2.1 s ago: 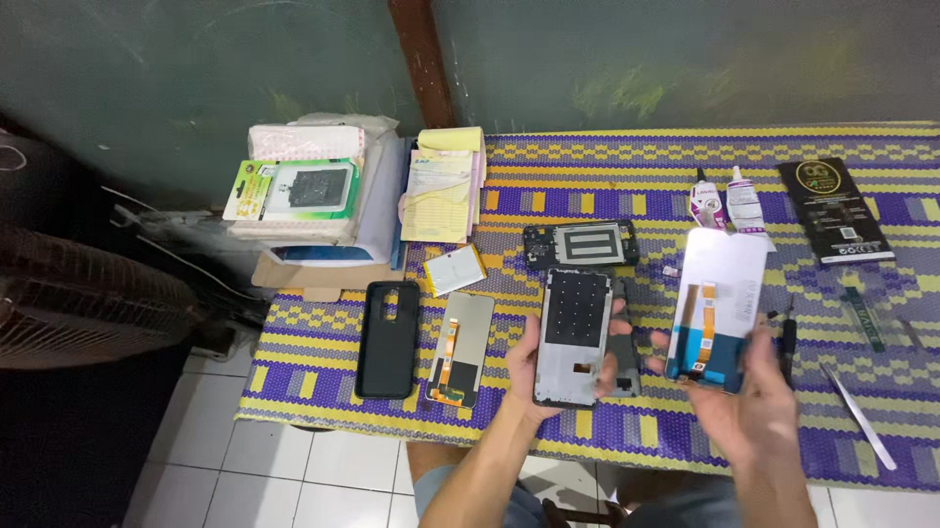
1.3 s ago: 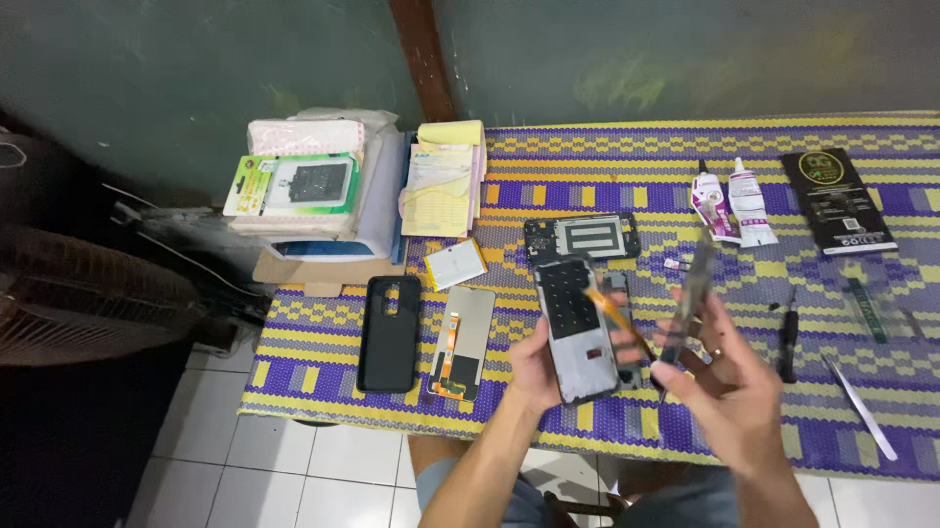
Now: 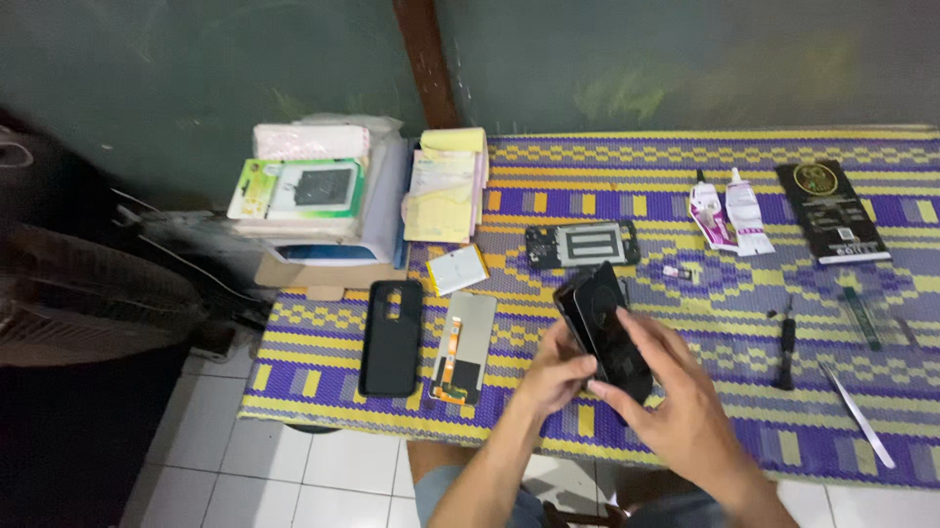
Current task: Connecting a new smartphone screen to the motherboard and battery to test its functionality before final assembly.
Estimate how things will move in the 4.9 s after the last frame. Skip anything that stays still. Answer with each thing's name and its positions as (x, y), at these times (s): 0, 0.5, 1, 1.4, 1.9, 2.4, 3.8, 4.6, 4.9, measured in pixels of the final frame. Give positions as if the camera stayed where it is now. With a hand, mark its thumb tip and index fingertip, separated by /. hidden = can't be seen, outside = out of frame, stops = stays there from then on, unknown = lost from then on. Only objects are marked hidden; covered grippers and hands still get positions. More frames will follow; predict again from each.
opened smartphone body with motherboard: (585, 331) (593, 343) (603, 339) (643, 340) (615, 347) (619, 341) stops
left hand: (597, 371)/(603, 329) (598, 368)/(618, 305) (624, 369)/(600, 295) (577, 313)/(616, 292) (572, 311)/(616, 276) (580, 328)/(622, 284) (576, 326)/(618, 278) (573, 329)/(626, 282) (583, 328)/(627, 286)
right hand: (602, 392)/(618, 319) (595, 406)/(604, 334) (612, 393)/(613, 335) (661, 376)/(643, 343) (642, 388)/(652, 372) (607, 366)/(620, 352) (615, 379)/(614, 349) stops

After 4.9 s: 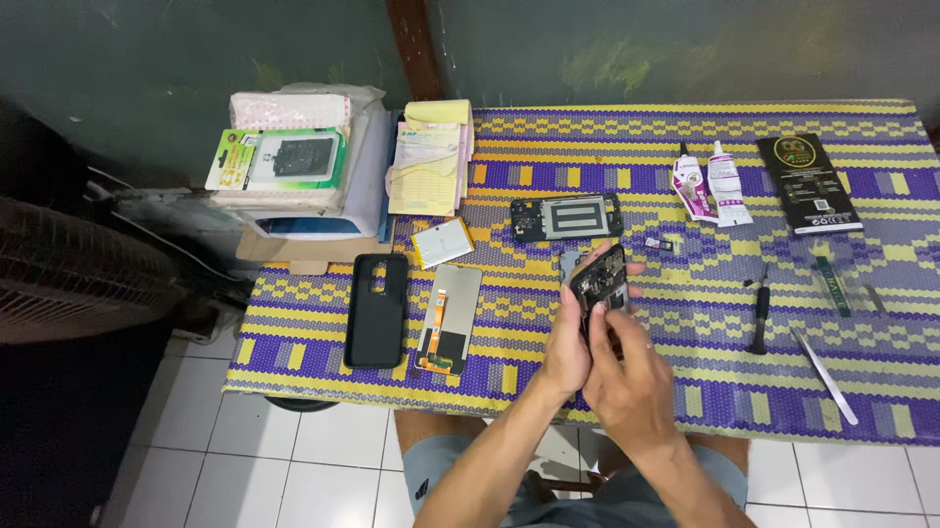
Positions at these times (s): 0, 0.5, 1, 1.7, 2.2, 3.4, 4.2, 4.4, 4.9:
opened smartphone body with motherboard: (604, 302) (596, 301) (598, 301) (578, 302) (558, 294) (578, 315) (586, 311) (583, 313) (583, 300)
silver phone battery with yellow edges: (442, 242) (442, 242) (442, 242) (442, 242) (442, 242) (460, 218) (676, 330) (662, 333) (588, 323)
left hand: (565, 296)/(609, 254) (549, 282)/(595, 243) (558, 282)/(606, 248) (523, 247)/(596, 240) (529, 249)/(576, 250) (528, 253)/(583, 255) (539, 267)/(610, 272) (526, 268)/(601, 265) (535, 274)/(586, 247)
right hand: (602, 347)/(596, 314) (596, 344)/(593, 305) (594, 343)/(586, 311) (621, 330)/(637, 295) (585, 304)/(557, 286) (465, 230)/(458, 217) (686, 345)/(697, 311) (627, 356)/(669, 294) (566, 345)/(604, 303)

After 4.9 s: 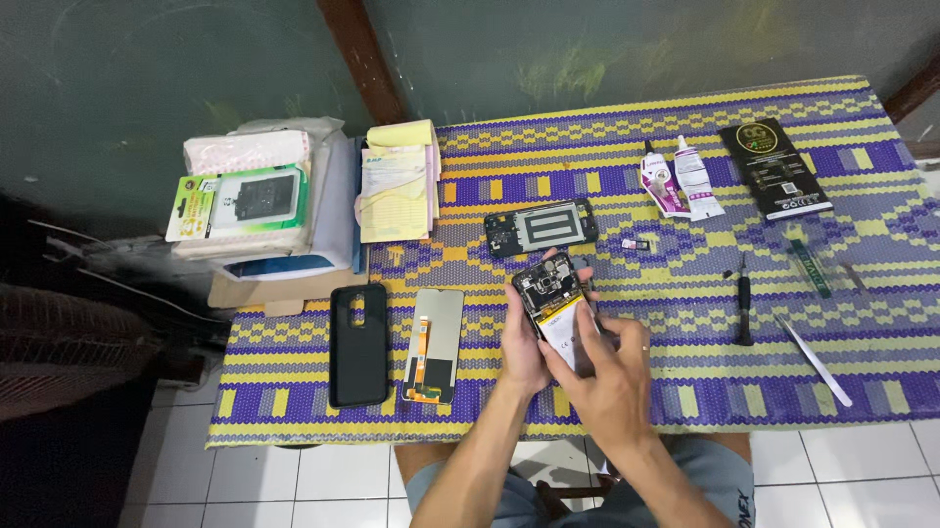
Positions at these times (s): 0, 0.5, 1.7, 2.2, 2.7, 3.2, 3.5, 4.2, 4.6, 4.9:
left hand: (508, 292)/(557, 258) (508, 290)/(552, 257) (503, 293)/(550, 259) (502, 291)/(546, 259) (504, 290)/(541, 255) (539, 323)/(542, 254) (537, 327)/(542, 260) (546, 317)/(535, 267) stops
right hand: (549, 359)/(581, 314) (544, 353)/(567, 307) (542, 354)/(561, 302) (539, 350)/(580, 299) (540, 351)/(561, 305) (562, 362)/(547, 327) (565, 368)/(561, 340) (568, 345)/(564, 328) stops

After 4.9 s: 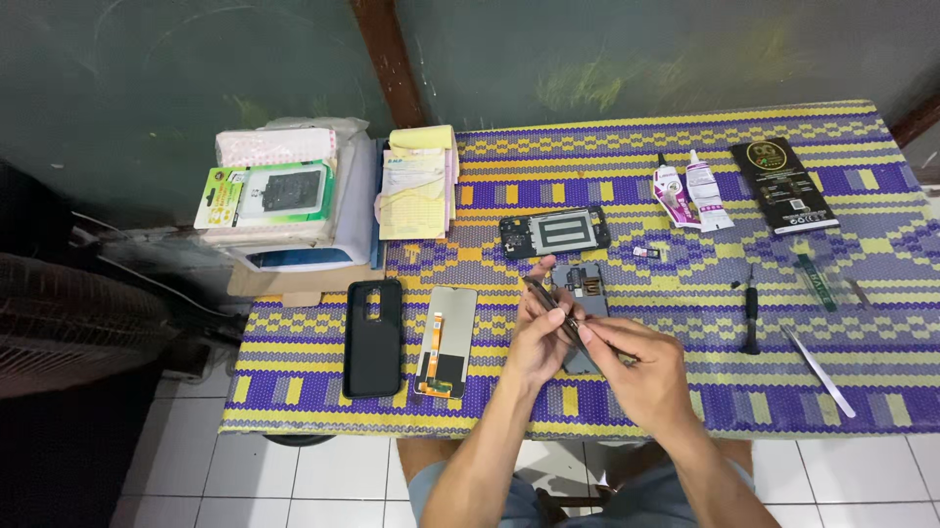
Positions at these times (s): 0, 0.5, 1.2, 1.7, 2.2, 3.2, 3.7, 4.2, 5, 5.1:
opened smartphone body with motherboard: (577, 323) (578, 323) (575, 323) (576, 322) (575, 323) (574, 322) (579, 314) (608, 288) (607, 227) (608, 224)
new phone screen with orange flex cable: (577, 321) (578, 322) (575, 321) (576, 320) (575, 321) (574, 321) (579, 311) (608, 287) (607, 226) (608, 223)
left hand: (563, 317)/(552, 267) (564, 318)/(553, 266) (564, 316)/(553, 266) (566, 316)/(550, 264) (563, 318)/(548, 266) (562, 314)/(547, 263) (559, 289)/(551, 264) (577, 265)/(582, 251) (584, 214)/(585, 191) (581, 212)/(581, 189)
right hand: (585, 342)/(579, 327) (585, 341)/(577, 330) (585, 344)/(579, 328) (588, 336)/(579, 328) (587, 335)/(580, 328) (588, 332)/(576, 325) (603, 348)/(601, 326) (637, 308)/(635, 286) (626, 243)/(637, 213) (618, 242)/(622, 206)

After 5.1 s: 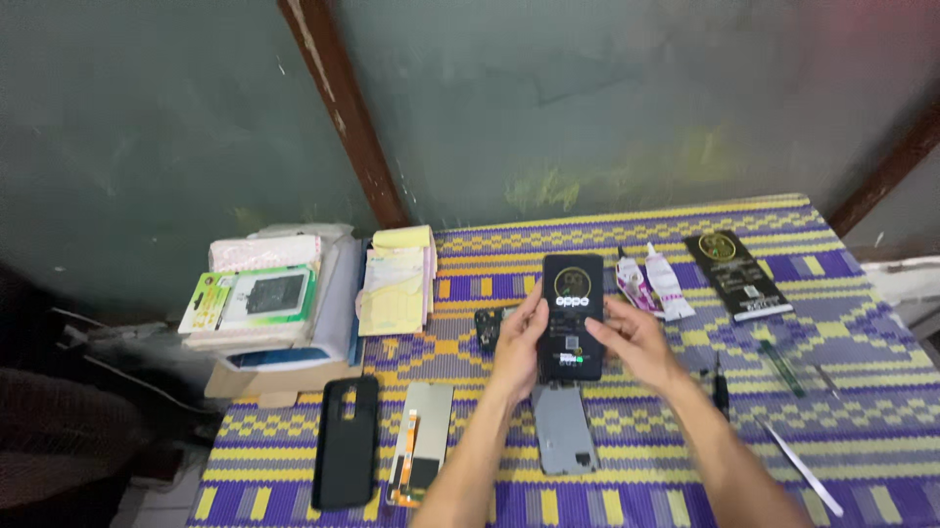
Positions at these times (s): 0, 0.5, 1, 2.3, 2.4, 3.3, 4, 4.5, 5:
left hand: (544, 308)/(545, 286) (540, 321)/(535, 299) (541, 322)/(545, 301) (535, 322)/(542, 303) (535, 322)/(541, 303) (536, 323)/(539, 302) (537, 322)/(541, 302) (537, 323)/(540, 303) (531, 321)/(532, 302)
right hand: (582, 335)/(584, 300) (582, 333)/(577, 303) (584, 331)/(579, 307) (589, 341)/(590, 311) (589, 340)/(590, 310) (591, 342)/(593, 307) (590, 341)/(591, 307) (589, 340)/(591, 305) (585, 348)/(583, 319)

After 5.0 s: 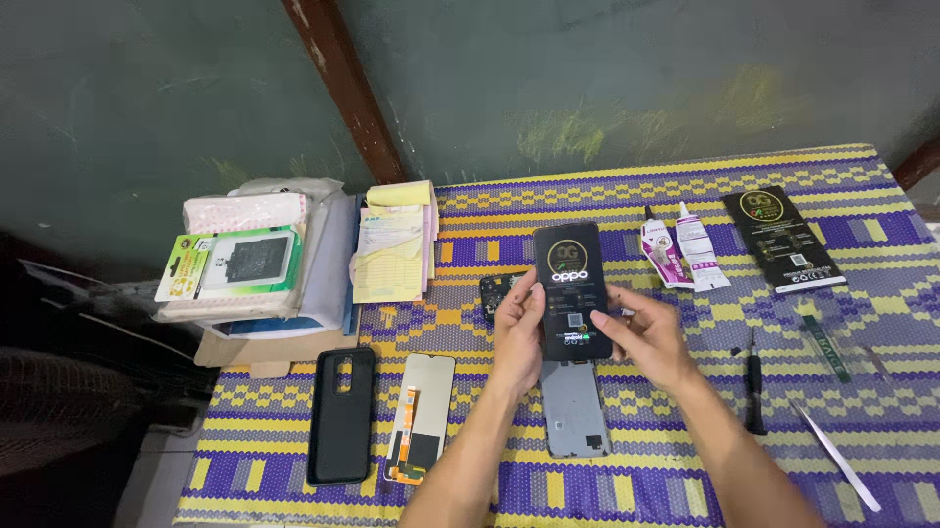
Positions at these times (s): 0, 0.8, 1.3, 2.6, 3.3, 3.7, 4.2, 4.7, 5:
opened smartphone body with motherboard: (573, 293) (588, 278) (586, 282) (586, 314) (595, 302) (595, 301) (587, 304) (595, 302) (600, 303)
new phone screen with orange flex cable: (573, 292) (588, 276) (586, 280) (586, 307) (595, 295) (596, 293) (587, 299) (595, 296) (601, 297)
left hand: (541, 294)/(542, 272) (574, 301)/(556, 278) (571, 302)/(559, 283) (591, 331)/(524, 286) (552, 304)/(534, 297) (553, 309)/(528, 298) (523, 293)/(529, 268) (555, 297)/(594, 297) (560, 299)/(598, 307)
right hand: (601, 325)/(600, 292) (614, 308)/(610, 285) (609, 314)/(608, 283) (616, 358)/(618, 312) (624, 314)/(630, 289) (623, 315)/(634, 280) (613, 330)/(628, 304) (624, 317)/(620, 306) (622, 321)/(622, 311)

